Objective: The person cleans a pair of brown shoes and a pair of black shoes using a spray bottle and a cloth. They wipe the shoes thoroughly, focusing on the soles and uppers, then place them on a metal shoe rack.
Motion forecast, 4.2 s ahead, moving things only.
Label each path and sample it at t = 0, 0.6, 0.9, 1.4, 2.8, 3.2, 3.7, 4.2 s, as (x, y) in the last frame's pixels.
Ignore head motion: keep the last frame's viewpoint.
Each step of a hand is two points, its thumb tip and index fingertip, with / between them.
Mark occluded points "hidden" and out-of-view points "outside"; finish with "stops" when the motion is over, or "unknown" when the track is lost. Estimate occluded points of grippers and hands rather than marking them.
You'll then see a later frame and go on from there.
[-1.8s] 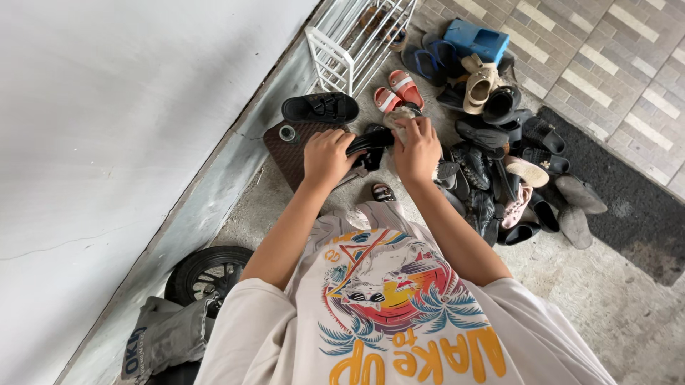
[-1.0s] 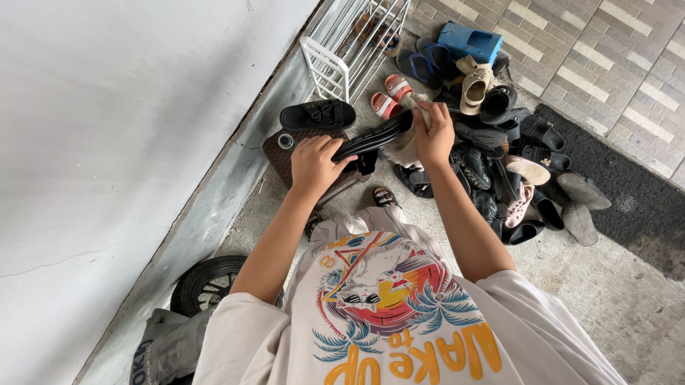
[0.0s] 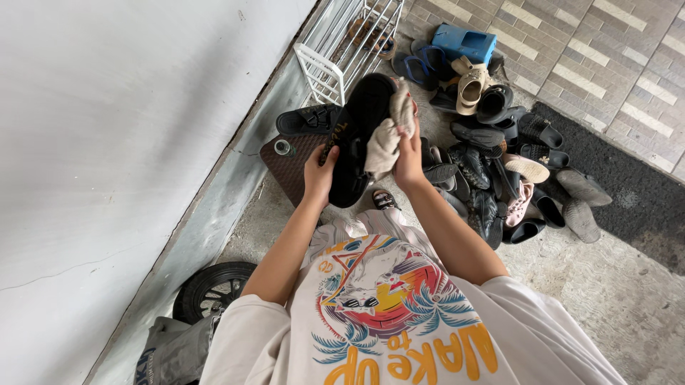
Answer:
black buckled slide sandal: (356, 139) (364, 152) (346, 128) (343, 133) (346, 125) (353, 128) (358, 129) (376, 133)
beige cleaning cloth: (389, 134) (401, 139) (368, 153) (388, 134) (380, 153) (375, 139) (379, 123) (409, 109)
left hand: (336, 147)/(336, 148) (343, 158)/(340, 148) (328, 141)/(320, 135) (324, 144)/(316, 135) (331, 139)/(331, 142) (342, 144)/(337, 148) (344, 139)/(335, 136) (357, 142)/(352, 144)
right hand: (404, 130)/(409, 113) (418, 113)/(431, 98) (378, 140)/(377, 125) (384, 141)/(397, 117) (386, 147)/(391, 139) (370, 151)/(371, 130) (376, 135)/(375, 121) (409, 117)/(426, 91)

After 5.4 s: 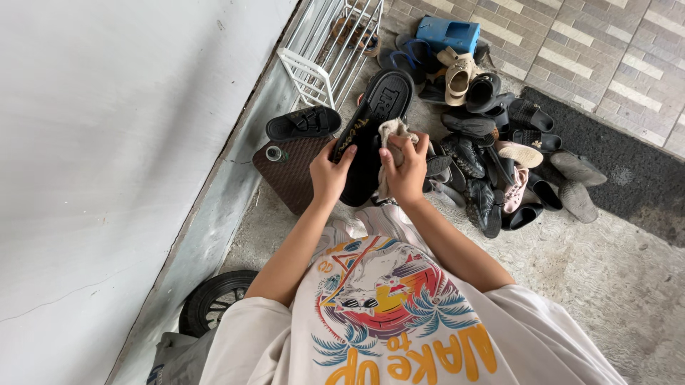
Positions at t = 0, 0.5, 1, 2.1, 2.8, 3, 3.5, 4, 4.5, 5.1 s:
black buckled slide sandal: (368, 137) (370, 153) (363, 159) (351, 139) (335, 119) (330, 112) (343, 121) (369, 128) (375, 149) (365, 156)
beige cleaning cloth: (392, 141) (416, 131) (406, 134) (371, 139) (374, 171) (376, 161) (391, 167) (404, 129) (416, 128) (413, 149)
left hand: (355, 146)/(343, 142) (356, 157)/(344, 146) (348, 156)/(337, 151) (337, 153)/(332, 151) (325, 143)/(318, 144) (335, 143)/(323, 141) (355, 156)/(341, 148) (347, 150)/(346, 136) (359, 161)/(350, 135) (358, 173)/(341, 151)
right hand: (385, 148)/(392, 139) (392, 144)/(392, 138) (399, 142)/(400, 135) (373, 158)/(370, 130) (363, 197)/(347, 182) (384, 180)/(376, 163) (391, 181)/(393, 166) (398, 141)/(395, 129) (411, 133)/(416, 116) (408, 120)/(413, 116)

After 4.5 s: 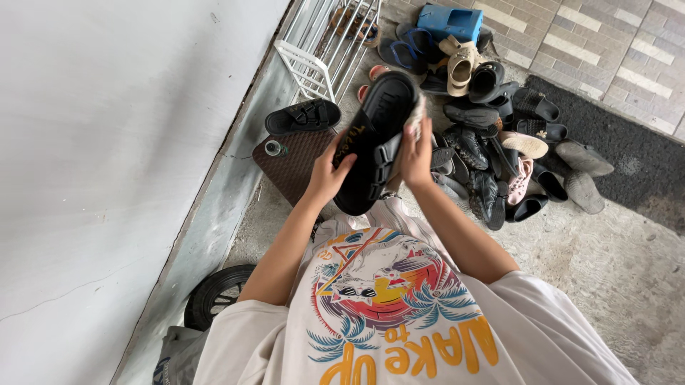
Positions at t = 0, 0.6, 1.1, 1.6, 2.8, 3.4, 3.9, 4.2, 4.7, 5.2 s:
black buckled slide sandal: (372, 142) (362, 150) (361, 157) (354, 156) (339, 123) (337, 113) (353, 137) (358, 117) (416, 146) (438, 131)
beige cleaning cloth: (413, 121) (410, 142) (405, 127) (406, 142) (401, 176) (362, 118) (380, 97) (382, 126) (457, 125) (485, 86)
left hand: (356, 155)/(347, 129) (355, 168)/(338, 145) (360, 163)/(344, 148) (339, 170)/(329, 147) (335, 134)/(314, 118) (335, 122)/(316, 109) (352, 143)/(332, 122) (359, 125)/(338, 107) (418, 160)/(404, 119) (444, 141)/(424, 102)
right hand: (408, 126)/(413, 109) (404, 112)/(410, 109) (373, 142)/(370, 133) (395, 132)/(397, 120) (412, 141)/(407, 140) (355, 146)/(358, 119) (378, 102)/(390, 75) (375, 148)/(378, 124) (463, 115)/(476, 89) (476, 118)/(474, 95)

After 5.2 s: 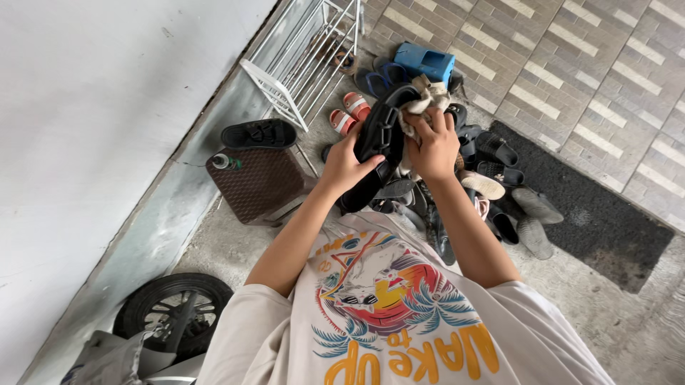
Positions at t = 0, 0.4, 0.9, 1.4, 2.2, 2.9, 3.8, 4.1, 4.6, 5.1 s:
black buckled slide sandal: (377, 148) (387, 140) (409, 161) (360, 154) (349, 153) (350, 148) (342, 152) (353, 149) (329, 112) (337, 137)
beige cleaning cloth: (418, 110) (425, 150) (446, 135) (386, 130) (375, 140) (372, 165) (383, 156) (400, 139) (350, 157) (373, 133)
left hand: (382, 158)/(365, 120) (378, 156)/(377, 113) (401, 177)/(412, 135) (363, 168)/(369, 124) (330, 174)/(344, 137) (323, 172)/(335, 136) (323, 173)/(328, 135) (329, 167)/(334, 130) (317, 132)/(308, 105) (322, 157)/(325, 136)
right hand: (411, 139)/(408, 117) (436, 126)/(441, 112) (440, 118)/(448, 105) (377, 163)/(369, 141) (374, 146)/(375, 129) (398, 121)/(402, 119) (413, 113)/(408, 115) (409, 113)/(400, 113) (349, 149)/(347, 141) (360, 133)/(370, 121)

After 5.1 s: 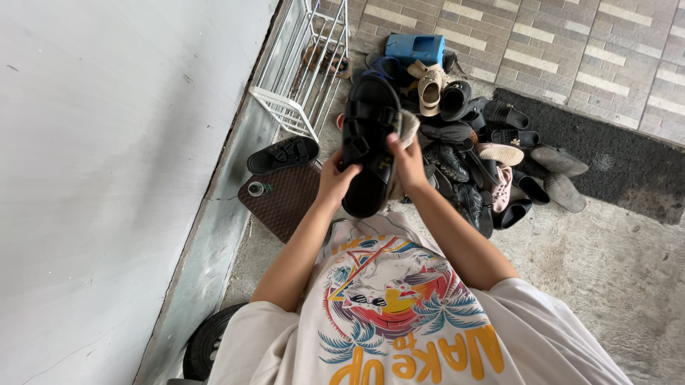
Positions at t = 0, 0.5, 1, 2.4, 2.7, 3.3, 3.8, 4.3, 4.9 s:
black buckled slide sandal: (370, 144) (354, 137) (353, 159) (352, 160) (365, 170) (347, 146) (357, 165) (314, 176) (304, 182)
beige cleaning cloth: (406, 134) (382, 169) (369, 142) (369, 170) (384, 143) (363, 154) (373, 130) (336, 190) (354, 192)
left hand: (360, 167)/(357, 145) (367, 156)/(328, 121) (356, 167)/(350, 143) (348, 157)/(354, 156) (361, 168)/(368, 168) (335, 144)/(350, 143) (352, 160)/(358, 168) (299, 170)/(312, 169) (323, 195)/(310, 163)
right hand: (395, 137)/(398, 122) (362, 171)/(370, 153) (368, 132)/(372, 116) (371, 158)/(374, 153) (385, 133)/(394, 121) (352, 174)/(355, 156) (378, 111)/(376, 99) (337, 195)/(339, 184) (353, 174)/(355, 171)

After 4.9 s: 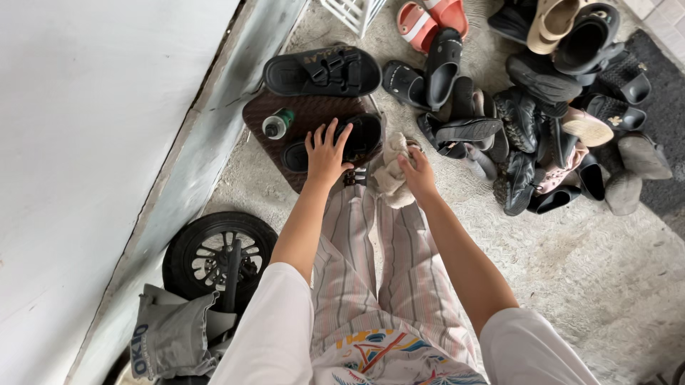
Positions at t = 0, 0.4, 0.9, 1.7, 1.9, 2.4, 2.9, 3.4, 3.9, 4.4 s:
black buckled slide sandal: (334, 142) (300, 159) stops
beige cleaning cloth: (392, 174) (345, 149) (330, 160) stops
black buckled slide sandal: (321, 73) (321, 73) (321, 73) (316, 88) (308, 94) (332, 122) (353, 165) (365, 159) (372, 154) (383, 169)
green spray bottle: (278, 123) (278, 123) (293, 114) (364, 122) (363, 132) (380, 166) (410, 212) (421, 224) (422, 237) (428, 221)
left hand: (353, 165)/(351, 124) (297, 151)/(276, 144) (290, 113)/(274, 102) (296, 97)/(282, 74) (294, 106)/(270, 96) (311, 155)/(299, 157) (336, 201)/(324, 199) (351, 197)/(347, 205) (356, 195)/(344, 194) (373, 215)/(351, 212)
right hand: (399, 155)/(402, 148) (359, 153)/(367, 124) (324, 131)/(322, 96) (344, 99)/(349, 60) (340, 108)/(351, 65) (354, 149)/(371, 114) (395, 202)/(413, 174) (410, 220)/(430, 194) (411, 234)/(433, 206) (421, 219)/(448, 196)

